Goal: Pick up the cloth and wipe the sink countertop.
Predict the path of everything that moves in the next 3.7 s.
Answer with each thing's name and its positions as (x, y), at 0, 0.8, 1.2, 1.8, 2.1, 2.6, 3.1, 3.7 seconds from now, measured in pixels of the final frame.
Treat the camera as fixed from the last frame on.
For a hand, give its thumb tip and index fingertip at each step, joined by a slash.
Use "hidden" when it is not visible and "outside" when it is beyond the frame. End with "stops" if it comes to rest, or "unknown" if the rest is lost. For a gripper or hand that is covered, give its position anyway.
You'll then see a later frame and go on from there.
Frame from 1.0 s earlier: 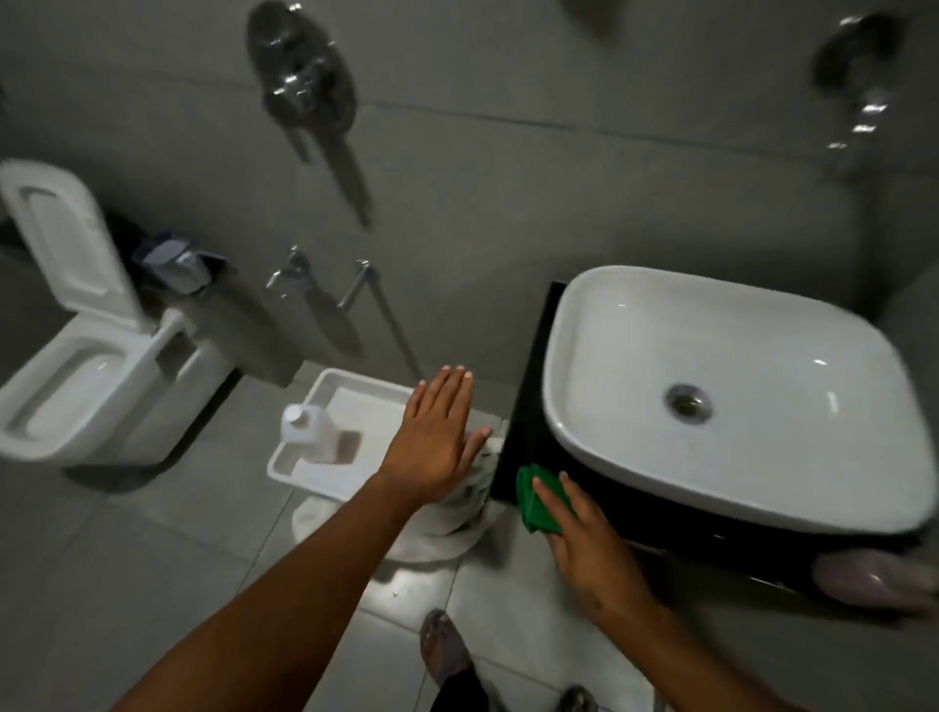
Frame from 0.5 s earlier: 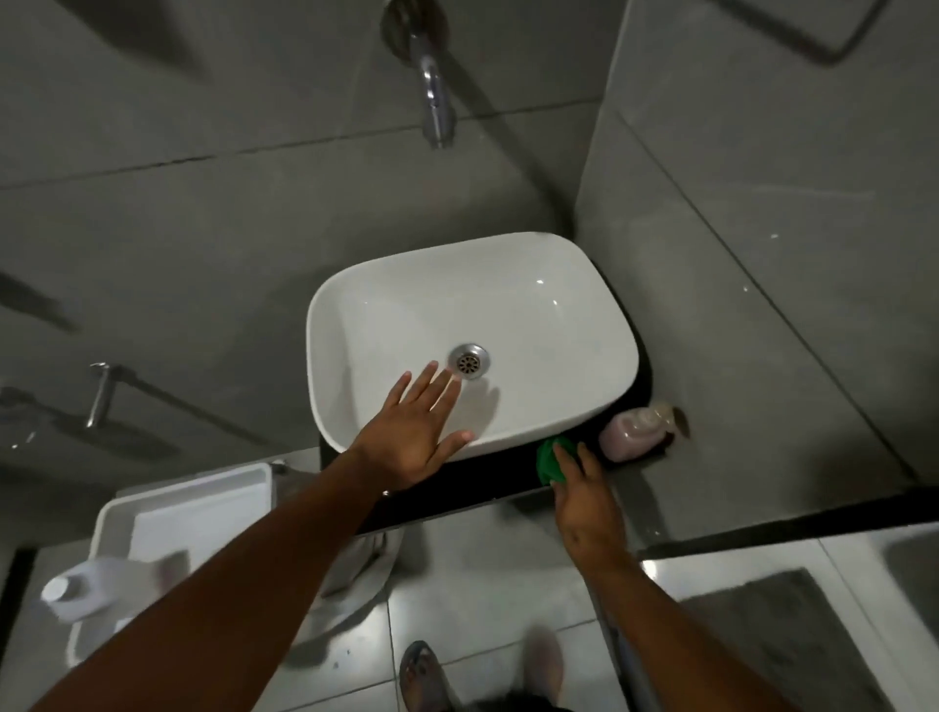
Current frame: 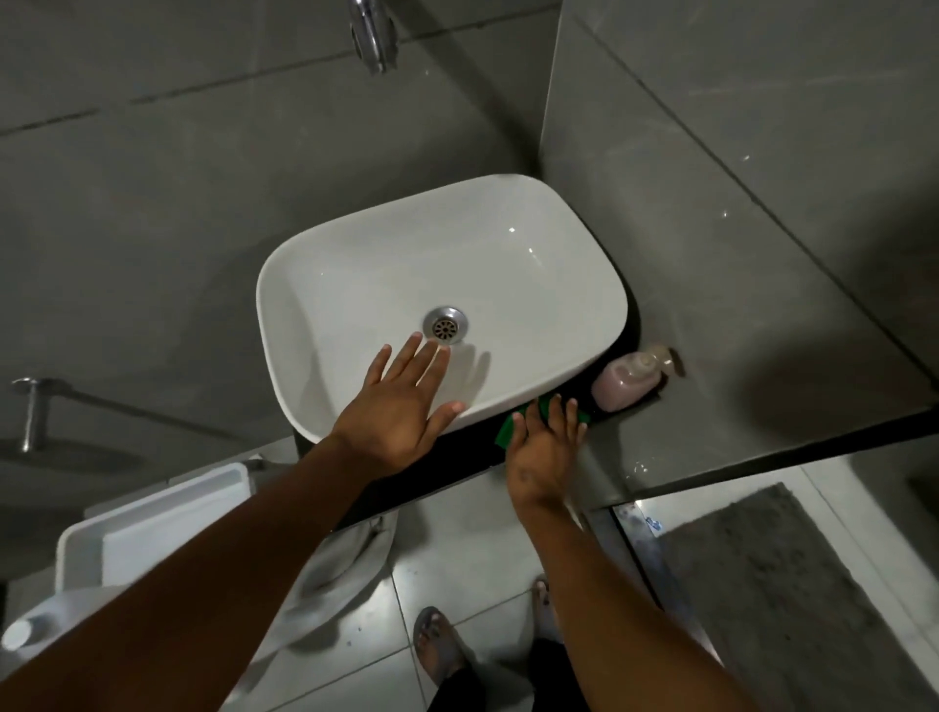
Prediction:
green cloth: (525, 424) (486, 455) (438, 469) (344, 492) (317, 515) (524, 448) (447, 459) (232, 534)
left hand: (456, 400)/(441, 347) (406, 417)/(412, 362) (339, 404)/(351, 363) (335, 403)/(345, 358) (336, 405)/(343, 358) (348, 408)/(353, 363) (349, 410)/(352, 368) (128, 600)/(101, 571)
right hand: (519, 419)/(524, 418) (490, 455)/(493, 443) (439, 465)/(448, 449) (337, 520)/(347, 492) (317, 530)/(321, 499) (528, 449)/(529, 433) (427, 478)/(441, 450) (247, 551)/(229, 528)

